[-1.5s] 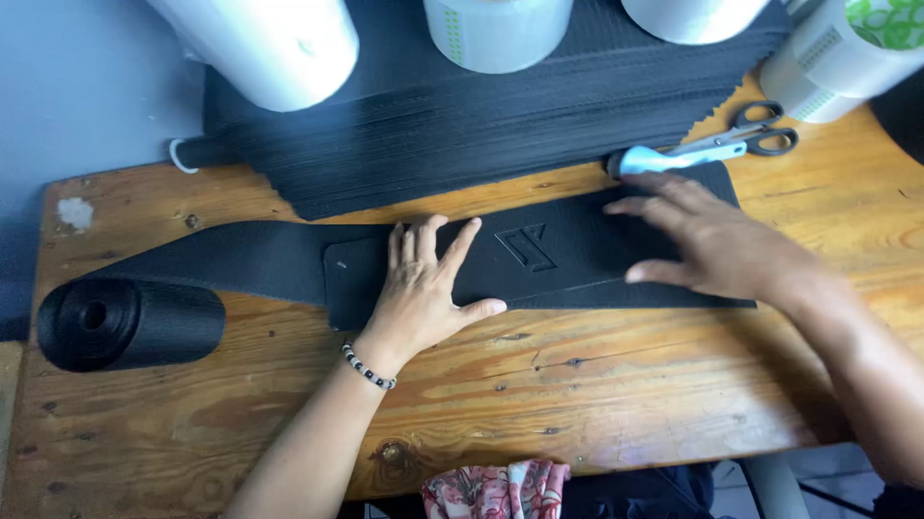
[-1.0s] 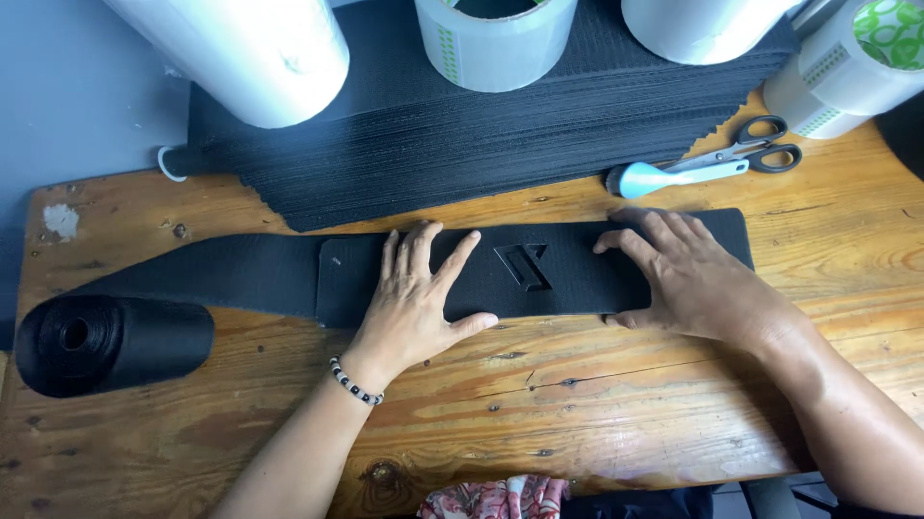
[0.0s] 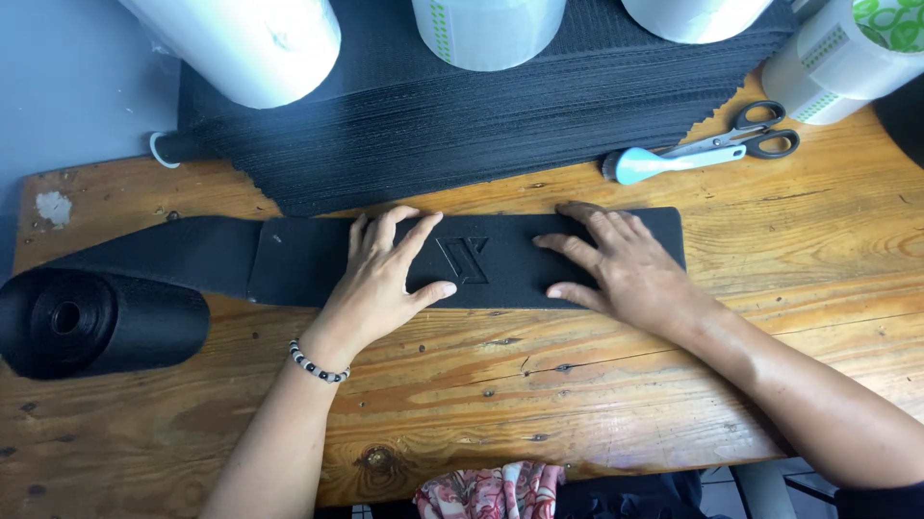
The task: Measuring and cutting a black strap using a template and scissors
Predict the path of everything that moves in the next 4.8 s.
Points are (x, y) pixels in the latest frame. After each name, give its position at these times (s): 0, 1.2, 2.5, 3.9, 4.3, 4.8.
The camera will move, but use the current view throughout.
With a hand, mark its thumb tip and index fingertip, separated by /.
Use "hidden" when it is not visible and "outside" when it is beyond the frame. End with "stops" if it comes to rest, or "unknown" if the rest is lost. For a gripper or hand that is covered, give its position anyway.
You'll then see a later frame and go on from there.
black template with logo cutout and white printed backing: (468, 261) (564, 244) (590, 246) (504, 160) (497, 173) (451, 227)
roll of black strap: (107, 321) (111, 335) (107, 327) (113, 340) (114, 337) (125, 333)
left hand: (447, 287)/(440, 218) (414, 260)/(390, 232) (365, 293)/(383, 224) (348, 250)/(343, 226) (439, 315)/(433, 300) (478, 249)/(433, 258)
right hand: (548, 293)/(544, 241) (696, 229)/(723, 206) (713, 244)/(705, 208) (683, 204)/(682, 163) (661, 211)/(646, 173) (626, 253)/(588, 237)

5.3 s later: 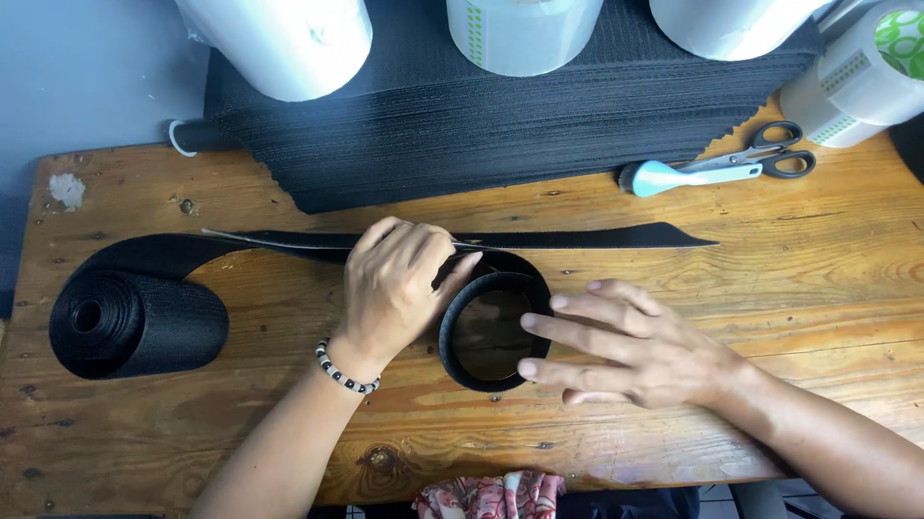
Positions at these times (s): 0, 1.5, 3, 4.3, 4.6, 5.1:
black template with logo cutout and white printed backing: (465, 242) (397, 272) (487, 352) (426, 232) (423, 232) (423, 222)
roll of black strap: (139, 321) (131, 321) (156, 323) (162, 332) stops
left hand: (480, 252)/(441, 263) (328, 252)/(374, 277) (486, 334)/(491, 305) (408, 220)/(401, 222) stops
right hand: (558, 401)/(527, 370) (673, 263)/(615, 245) (684, 240)/(638, 210) (729, 267)/(683, 245) (717, 275)/(690, 214) (734, 234)/(694, 226)

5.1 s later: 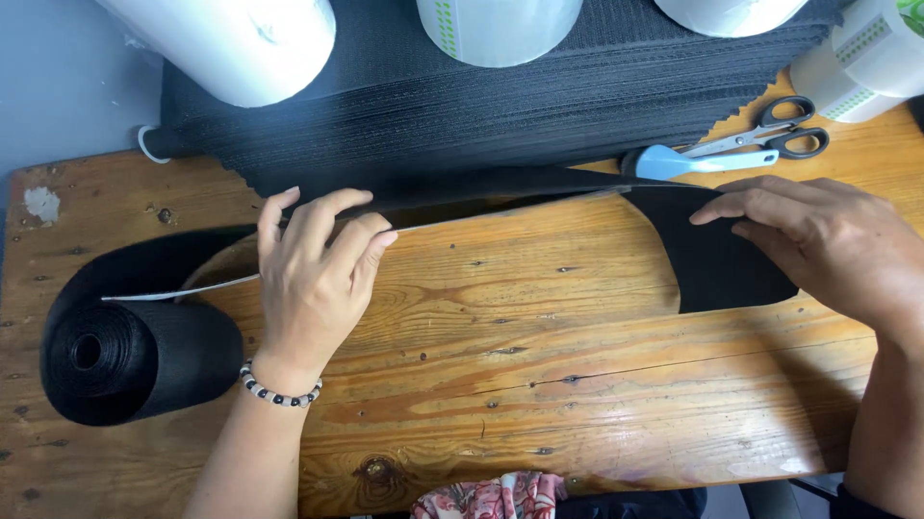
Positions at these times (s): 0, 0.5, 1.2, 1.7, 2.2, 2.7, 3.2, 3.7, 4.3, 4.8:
black template with logo cutout and white printed backing: (404, 229) (463, 232) (454, 260) (449, 222) (445, 214) (455, 207) (459, 209) (463, 208) (475, 213) (476, 209)
roll of black strap: (139, 355) (149, 357) (153, 359) (144, 365) (116, 363) (107, 354) (102, 348) (114, 336) (123, 328) (116, 339)
left hand: (387, 229)/(384, 229) (449, 228)/(440, 228) (458, 259)/(396, 262) (402, 225)/(373, 226) (303, 232)/(278, 230) (276, 233)/(258, 235) (287, 239)/(243, 246) (292, 242)/(245, 244) (239, 222)/(230, 225) (230, 218)/(230, 213)
right hand: (741, 224)/(698, 217) (727, 243)/(713, 204) (724, 212)/(698, 196) (687, 214)/(720, 217) (684, 207)/(703, 204) (704, 197)/(739, 125) (682, 192)/(683, 195) (666, 205)/(672, 211) (682, 197)/(676, 221) (690, 196)/(677, 217)

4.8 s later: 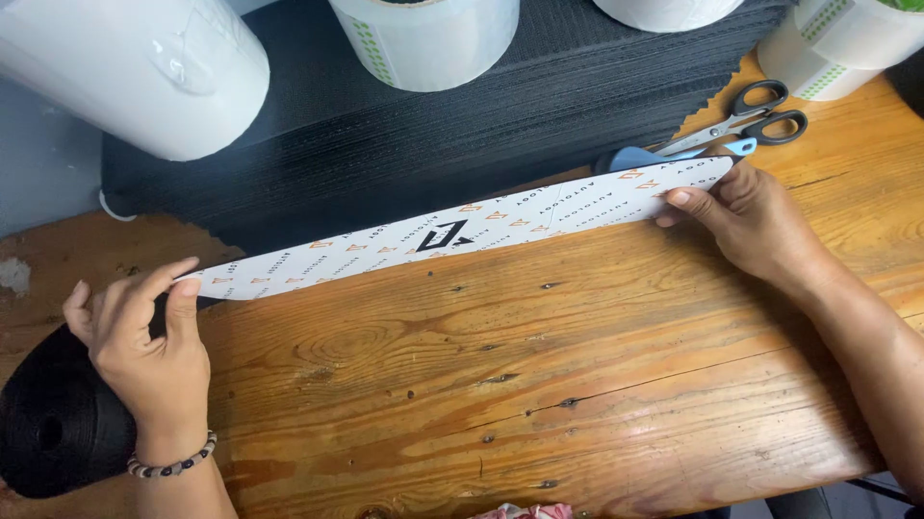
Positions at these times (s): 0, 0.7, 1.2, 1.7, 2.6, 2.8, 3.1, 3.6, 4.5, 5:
black template with logo cutout and white printed backing: (448, 234) (448, 235) (451, 231) (460, 237) (466, 230) (464, 231) (465, 230) (469, 229) (492, 213) (496, 211)
left hand: (191, 273)/(192, 268) (179, 276)/(192, 275) (183, 270)/(194, 272) (189, 273)/(194, 275) (197, 274)/(201, 275) (197, 274)/(199, 277) (196, 274)/(196, 272) (197, 274)/(193, 279) (207, 273)/(218, 281) (248, 276)/(199, 278)
right hand: (670, 194)/(660, 218) (683, 197)/(665, 219) (697, 177)/(677, 183) (712, 173)/(687, 189) (708, 177)/(691, 184) (707, 182)/(684, 181) (707, 179)/(687, 187) (713, 173)/(696, 180) (750, 152)/(723, 139) (755, 152)/(729, 148)

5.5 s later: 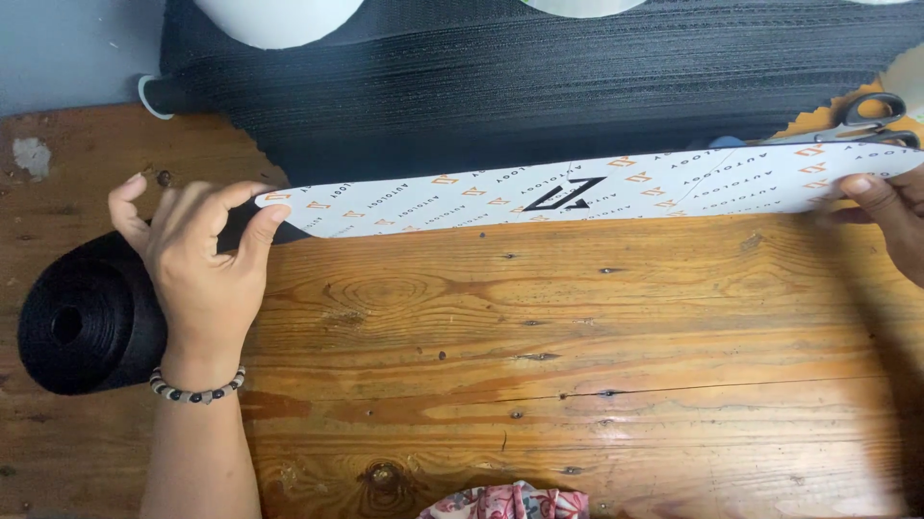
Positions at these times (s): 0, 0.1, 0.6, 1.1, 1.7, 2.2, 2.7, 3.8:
black template with logo cutout and white printed backing: (567, 193) (567, 194) (555, 193) (548, 195) (547, 196) (546, 196) (544, 203) (560, 227)
left hand: (286, 199)/(266, 202) (281, 196)/(266, 201) (265, 193)/(254, 197) (261, 194)/(243, 199) (250, 194)/(246, 201) (246, 197)/(244, 200) (239, 199)/(233, 201) (278, 208)/(275, 195)
right hand: (853, 179)/(828, 156) (851, 177)/(820, 158) (834, 183)/(820, 162) (827, 184)/(816, 172) (825, 189)/(825, 193) (834, 185)/(819, 190) (839, 184)/(820, 191) (835, 211)/(824, 209)

